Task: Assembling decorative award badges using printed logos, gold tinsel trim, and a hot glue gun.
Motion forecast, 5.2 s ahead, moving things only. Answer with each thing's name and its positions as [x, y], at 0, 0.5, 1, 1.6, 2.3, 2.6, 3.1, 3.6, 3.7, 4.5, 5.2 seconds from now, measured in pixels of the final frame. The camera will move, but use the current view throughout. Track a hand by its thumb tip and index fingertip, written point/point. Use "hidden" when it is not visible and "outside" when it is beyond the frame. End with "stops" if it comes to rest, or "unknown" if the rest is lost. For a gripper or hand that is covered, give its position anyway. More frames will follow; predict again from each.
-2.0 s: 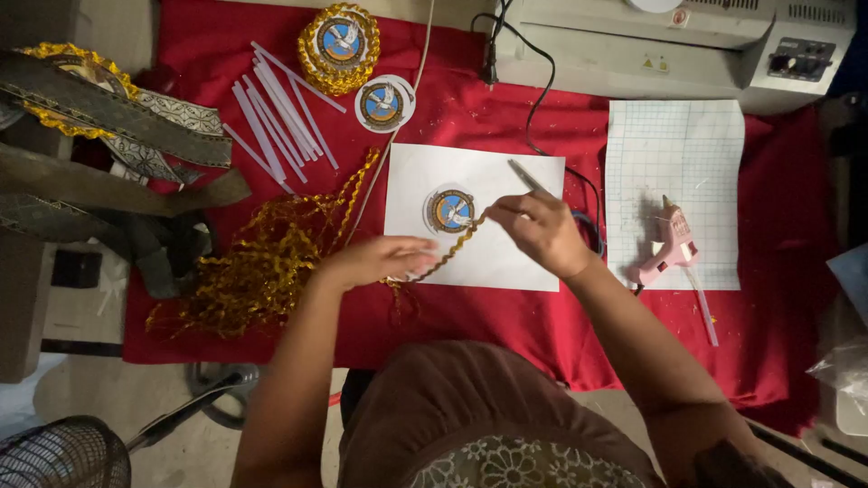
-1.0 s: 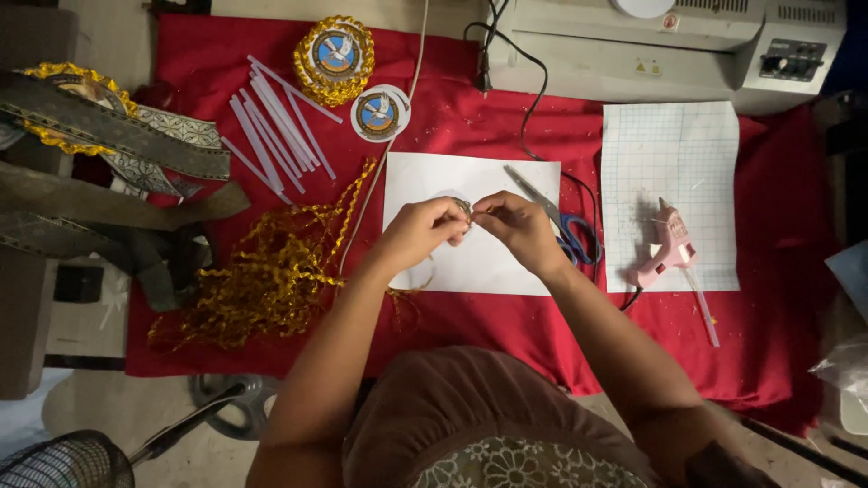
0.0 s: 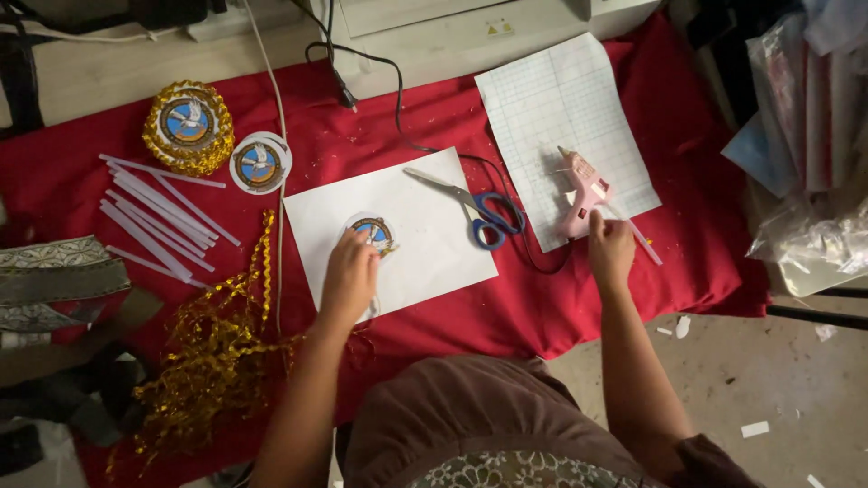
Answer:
pink hot glue gun: [586, 188] [592, 179] [592, 151] [408, 194] [387, 202] [383, 202] [381, 202] [378, 202] [378, 201] [375, 201] [371, 202]
strand of gold tinsel trim: [380, 258] [393, 267] [394, 271] hidden hidden hidden hidden hidden hidden hidden hidden
left hand: [380, 257]/[375, 256] [391, 273]/[383, 271] stops
right hand: [596, 215]/[600, 234] [589, 200]/[604, 191] [584, 168]/[607, 138] [423, 217]/[419, 210] [393, 214]/[395, 208] [388, 213]/[392, 209] [384, 214]/[396, 214] [380, 214]/[390, 209] [383, 213]/[392, 209] [379, 212]/[394, 214] [375, 213]/[388, 217]

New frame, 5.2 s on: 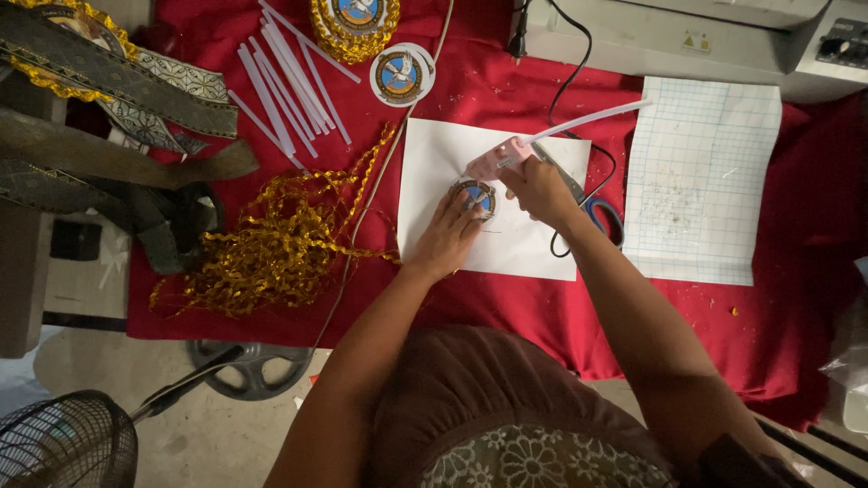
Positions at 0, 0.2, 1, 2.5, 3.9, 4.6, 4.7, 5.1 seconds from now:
pink hot glue gun: [502, 157] [500, 157] [489, 161] [507, 158] [504, 165] [715, 215] [714, 223] [714, 223]
strand of gold tinsel trim: hidden hidden hidden hidden hidden [452, 261] [452, 259] [437, 232]
left hand: [474, 233]/[474, 221] [474, 231]/[474, 219] [474, 231]/[474, 219] [473, 230]/[473, 219] [474, 228]/[473, 219] [473, 224]/[470, 219] [470, 220]/[467, 215] [451, 170]/[450, 168]
right hand: [503, 169]/[509, 180] [501, 170]/[509, 181] [493, 172]/[503, 183] [509, 167]/[513, 177] [497, 181]/[517, 175] [706, 228]/[685, 241] [707, 239]/[714, 257] [514, 208]/[508, 198]

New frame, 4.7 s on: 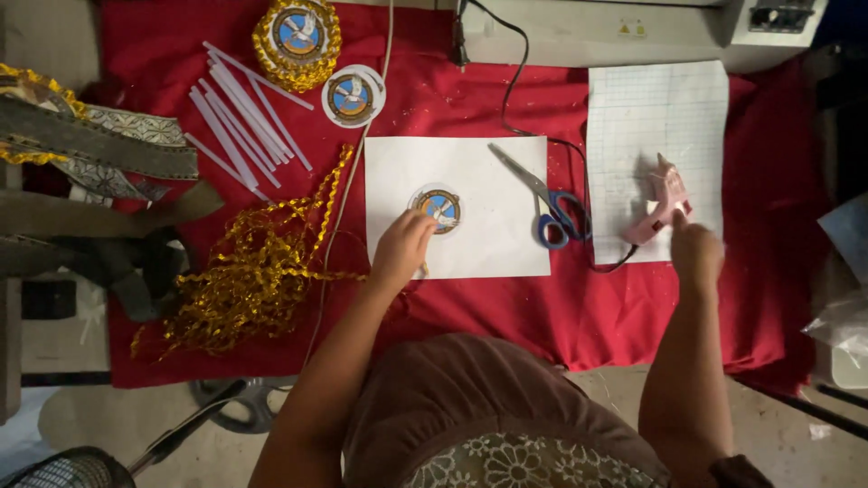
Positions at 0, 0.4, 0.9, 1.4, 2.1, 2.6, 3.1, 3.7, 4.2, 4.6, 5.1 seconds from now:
strand of gold tinsel trim: [425, 268] [407, 244] [405, 244] [405, 244] [408, 244] stops
left hand: [437, 228]/[433, 224] [413, 181]/[412, 180] [424, 178]/[420, 180] [418, 183]/[420, 182] [418, 182]/[408, 179] [417, 182]/[408, 181] [411, 191]/[410, 196] [409, 190]/[407, 195] [407, 195]/[404, 201] [405, 195]/[399, 194] [404, 194]/[399, 194]
right hand: [676, 219]/[686, 236] [478, 212]/[471, 203] [458, 210]/[445, 184] [451, 208]/[439, 182] [444, 211]/[441, 186] [446, 214]/[434, 190] [445, 213]/[434, 186] [442, 221]/[420, 190] [442, 223]/[419, 188] [442, 221]/[416, 193] [441, 222]/[413, 191]

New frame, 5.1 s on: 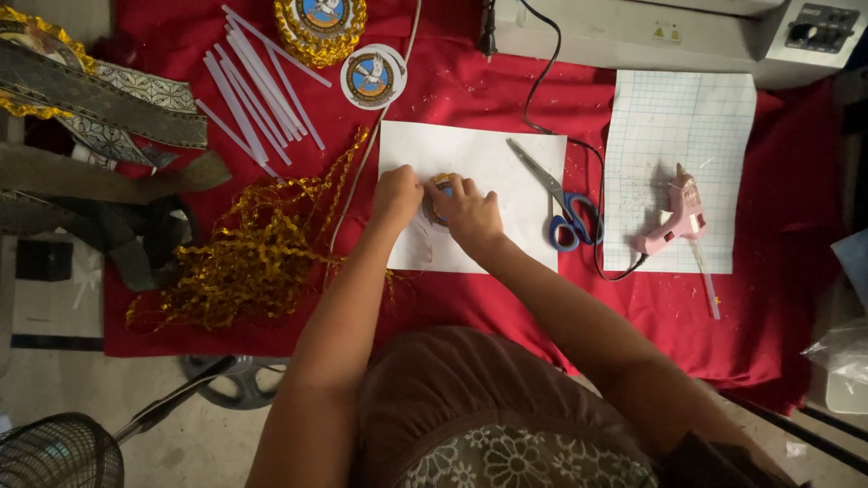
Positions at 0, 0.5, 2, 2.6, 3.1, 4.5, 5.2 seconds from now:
strand of gold tinsel trim: [423, 233] [425, 231] [415, 232] [422, 242] [410, 237] [426, 204] [432, 224]
round printed dove logo: [445, 201] [445, 201] [449, 199] [456, 225] [445, 212] [453, 192] [457, 192]
left hand: [418, 183]/[413, 183] [422, 186]/[412, 186] [419, 188]/[423, 190] [434, 207]/[431, 207] [418, 200]/[417, 200] [436, 231]/[437, 218] [425, 215]/[427, 200]
right hand: [453, 215]/[428, 181] [465, 202]/[453, 171] [477, 170]/[478, 173] [453, 185]/[446, 192] [509, 162]/[507, 161] [475, 185]/[482, 182] [474, 179]/[471, 173]

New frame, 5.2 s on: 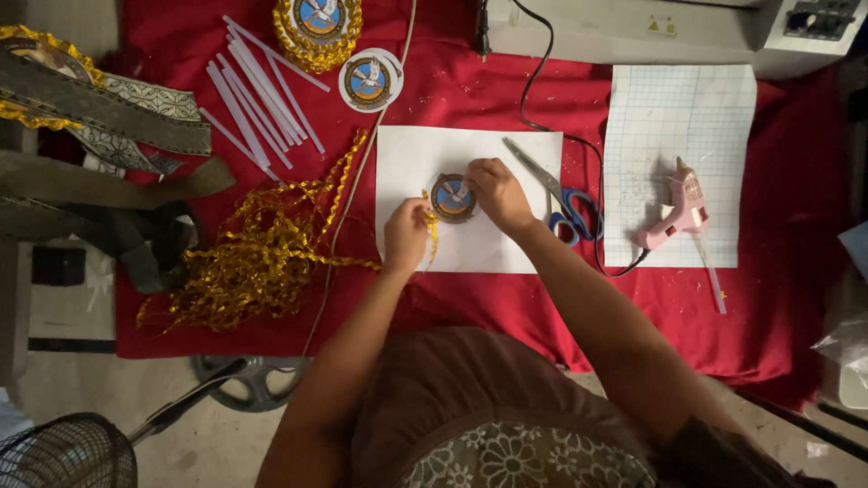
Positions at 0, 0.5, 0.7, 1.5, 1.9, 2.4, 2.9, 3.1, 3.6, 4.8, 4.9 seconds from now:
pink hot glue gun: [685, 206] [685, 206] [685, 206] [689, 209] [730, 191] [743, 185] [517, 193] [508, 168] [509, 213] [497, 199] [497, 201]
strand of gold tinsel trim: [431, 228] [428, 234] [436, 236] [459, 256] [458, 258] [450, 239] [450, 240] [451, 239] [443, 230] [451, 227] [450, 227]
round printed dove logo: [453, 197] [452, 192] [454, 189] [488, 199] [488, 199] [488, 199] [488, 199] [488, 199] [461, 187] [450, 181] [448, 184]
left hand: [425, 220]/[426, 204] [429, 224]/[436, 215] [438, 226]/[438, 212] [455, 238]/[463, 224] [456, 242]/[460, 227] [451, 220]/[450, 216] [450, 223]/[447, 219] [448, 225]/[445, 219] [436, 214]/[437, 205] [444, 206]/[441, 205] [443, 206]/[440, 204]
right hand: [471, 183]/[468, 177] [473, 225]/[468, 207] [482, 215]/[477, 211] [666, 223]/[679, 241] [698, 207]/[713, 206] [706, 193]/[728, 184] [512, 219]/[507, 218] [504, 192]/[499, 186] [512, 228]/[506, 231] [494, 215]/[504, 225] [494, 214]/[504, 226]

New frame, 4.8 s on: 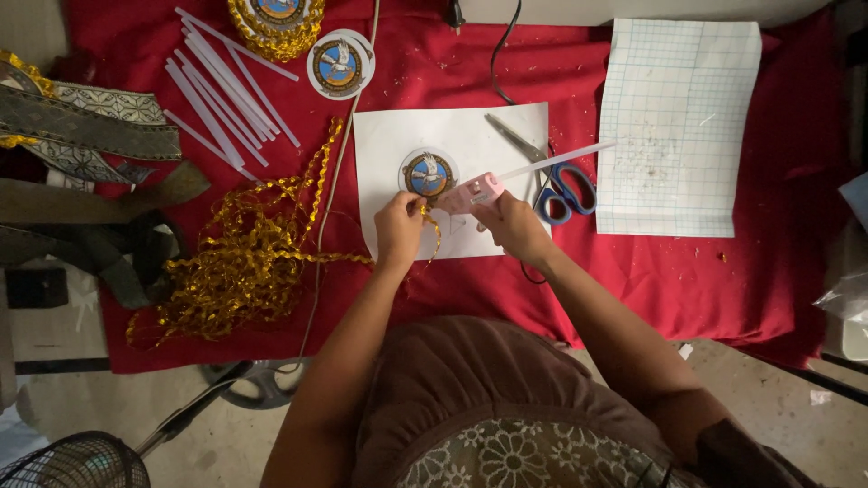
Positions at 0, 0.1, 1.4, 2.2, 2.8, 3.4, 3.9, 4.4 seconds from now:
pink hot glue gun: [472, 195] [472, 196] [477, 194] [486, 189] [491, 187] [496, 182] [498, 175] [500, 172]
right hand: [475, 208]/[486, 216] [474, 207]/[487, 217] [481, 207]/[492, 215] [488, 204]/[501, 214] [493, 200]/[505, 214] [499, 195]/[506, 204] [500, 189]/[508, 197] [502, 183]/[507, 188]

